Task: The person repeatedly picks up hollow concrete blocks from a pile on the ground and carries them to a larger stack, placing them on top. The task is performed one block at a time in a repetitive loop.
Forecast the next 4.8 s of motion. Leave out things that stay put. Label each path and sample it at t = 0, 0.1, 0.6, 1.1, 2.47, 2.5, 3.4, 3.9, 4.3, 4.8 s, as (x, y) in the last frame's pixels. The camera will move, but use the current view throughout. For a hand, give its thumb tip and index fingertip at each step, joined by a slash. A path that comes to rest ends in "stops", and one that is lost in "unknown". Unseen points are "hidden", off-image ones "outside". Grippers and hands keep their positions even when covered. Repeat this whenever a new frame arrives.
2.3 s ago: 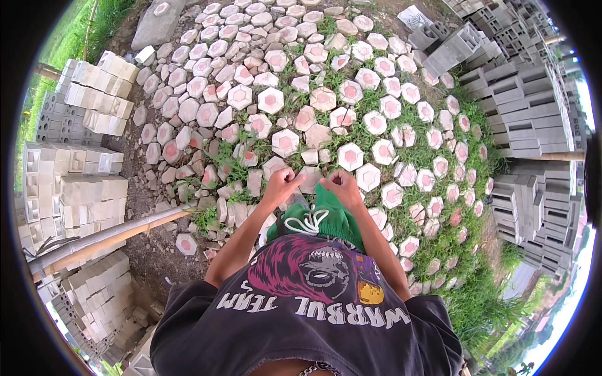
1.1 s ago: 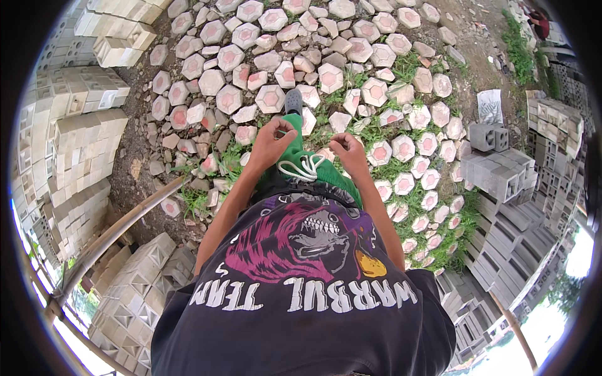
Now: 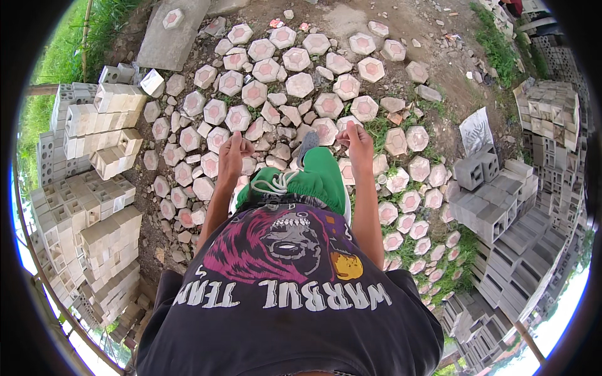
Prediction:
left hand: (235, 132)/(246, 146) (240, 109)/(251, 118) (349, 62)/(352, 61) (424, 11)/(419, 10) outside outside outside outside outside outside/(304, 4)
right hand: (351, 123)/(343, 137) (358, 108)/(350, 118) (380, 70)/(382, 75) (430, 29)/(433, 39) outside outside outside outside stops

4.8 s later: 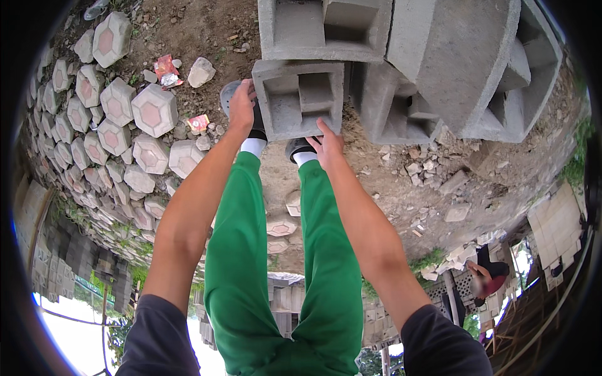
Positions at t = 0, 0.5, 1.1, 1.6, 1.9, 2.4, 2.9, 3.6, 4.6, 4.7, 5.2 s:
gray square hollow concrete block: (299, 99) (298, 100) (294, 109) (311, 318) (325, 340) (314, 361) outside (106, 333) (76, 312) (74, 309) (81, 310)
left hand: (252, 83)/(251, 80) (256, 54)/(271, 61) (256, 72)/(269, 81) (214, 270)/(237, 257) (246, 314)/(257, 283) (202, 315)/(243, 283) (101, 354)/(102, 328) (127, 331)/(120, 311) (94, 320)/(87, 306) (90, 316)/(84, 302) (96, 315)/(89, 305)
right hand: (320, 121)/(322, 121) (346, 113)/(327, 108) (339, 105)/(325, 106) (423, 254)/(369, 257) (430, 292)/(365, 293) outside/(337, 327) unknown

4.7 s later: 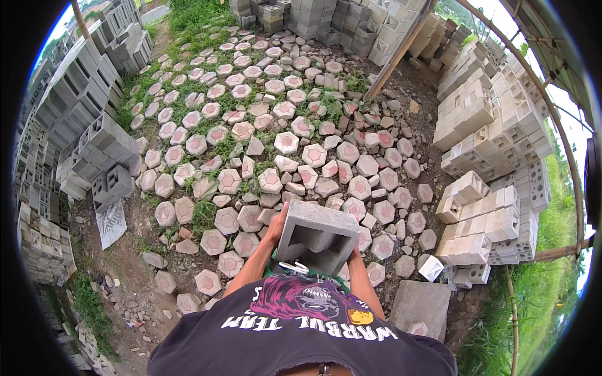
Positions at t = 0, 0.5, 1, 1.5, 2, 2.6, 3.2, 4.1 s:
gray square hollow concrete block: (317, 238) (305, 184) (300, 128) (317, 87) (304, 64) (290, 47) (284, 34) (305, 18)
left hand: (286, 204)/(296, 218) (271, 150)/(287, 158) (267, 114)/(282, 121) (282, 77)/(295, 84) (275, 49)/(287, 56) (267, 36)/(275, 45) (261, 27)/(269, 32) (292, 10)/(296, 18)
right hand: (354, 220)/(335, 218) (345, 163)/(327, 164) (332, 101)/(316, 110) (343, 69)/(330, 76) (327, 54)/(316, 58) (312, 38)/(301, 43) (300, 26)/(292, 30) (324, 17)/(316, 18)

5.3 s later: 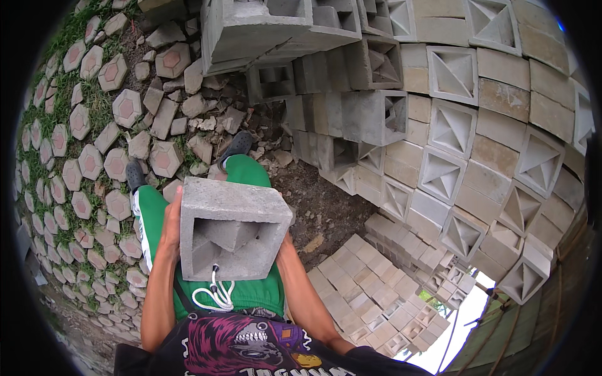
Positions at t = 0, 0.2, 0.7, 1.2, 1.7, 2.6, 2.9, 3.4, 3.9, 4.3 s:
gray square hollow concrete block: (232, 230) (253, 213) (261, 131) (273, 100) (271, 99) (277, 82) stops
left hand: (178, 187)/(201, 195) (197, 175)/(214, 179) (245, 96)/(239, 109) (262, 76)/(251, 77) (251, 103)/(247, 96) (252, 108)/(248, 111) (246, 162)/(242, 174) (223, 178)/(229, 182) (180, 222)/(181, 221) (157, 268)/(160, 270)
right hand: (282, 196)/(257, 193) (293, 181)/(271, 181) (293, 137)/(277, 136) (283, 112)/(280, 114) (283, 111)/(285, 111) (275, 100)/(272, 106) (240, 146)/(237, 150) (241, 169)/(241, 173) (194, 212)/(197, 211) (150, 255)/(156, 249)

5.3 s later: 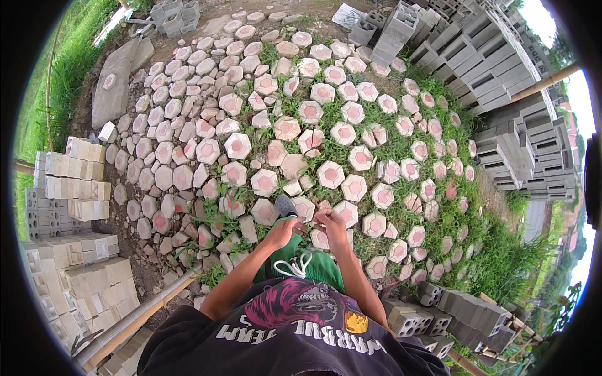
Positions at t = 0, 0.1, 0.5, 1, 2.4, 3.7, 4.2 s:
left hand: (296, 218)/(304, 219) (293, 200)/(301, 202) (257, 162)/(269, 171) (248, 86)/(255, 94) (203, 6)/(202, 10) outside outside
right hand: (320, 213)/(321, 216) (313, 200)/(315, 202) (285, 167)/(293, 170) (263, 79)/(271, 84) (212, 11)/(216, 13) outside outside

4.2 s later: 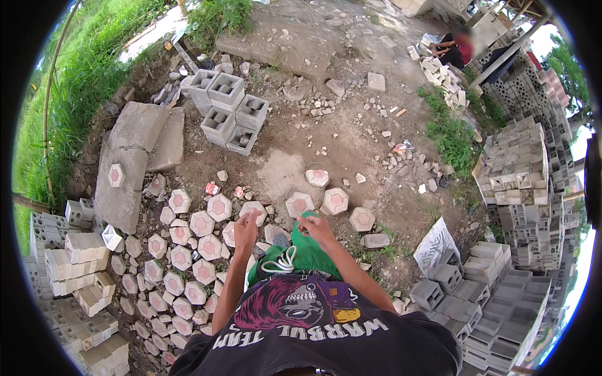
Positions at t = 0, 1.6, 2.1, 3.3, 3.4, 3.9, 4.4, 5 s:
left hand: (254, 211)/(261, 215) (214, 109)/(218, 112) (221, 126)/(225, 132) (250, 151)/(246, 158) (250, 151)/(247, 158) (248, 156)/(248, 161) (240, 158)/(242, 161) (228, 153)/(239, 154)
right hand: (299, 218)/(300, 227) (251, 109)/(254, 115) (242, 109)/(246, 114) (257, 140)/(263, 143) (257, 139)/(264, 143) (258, 141)/(264, 144) (249, 132)/(258, 141) (243, 136)/(249, 145)

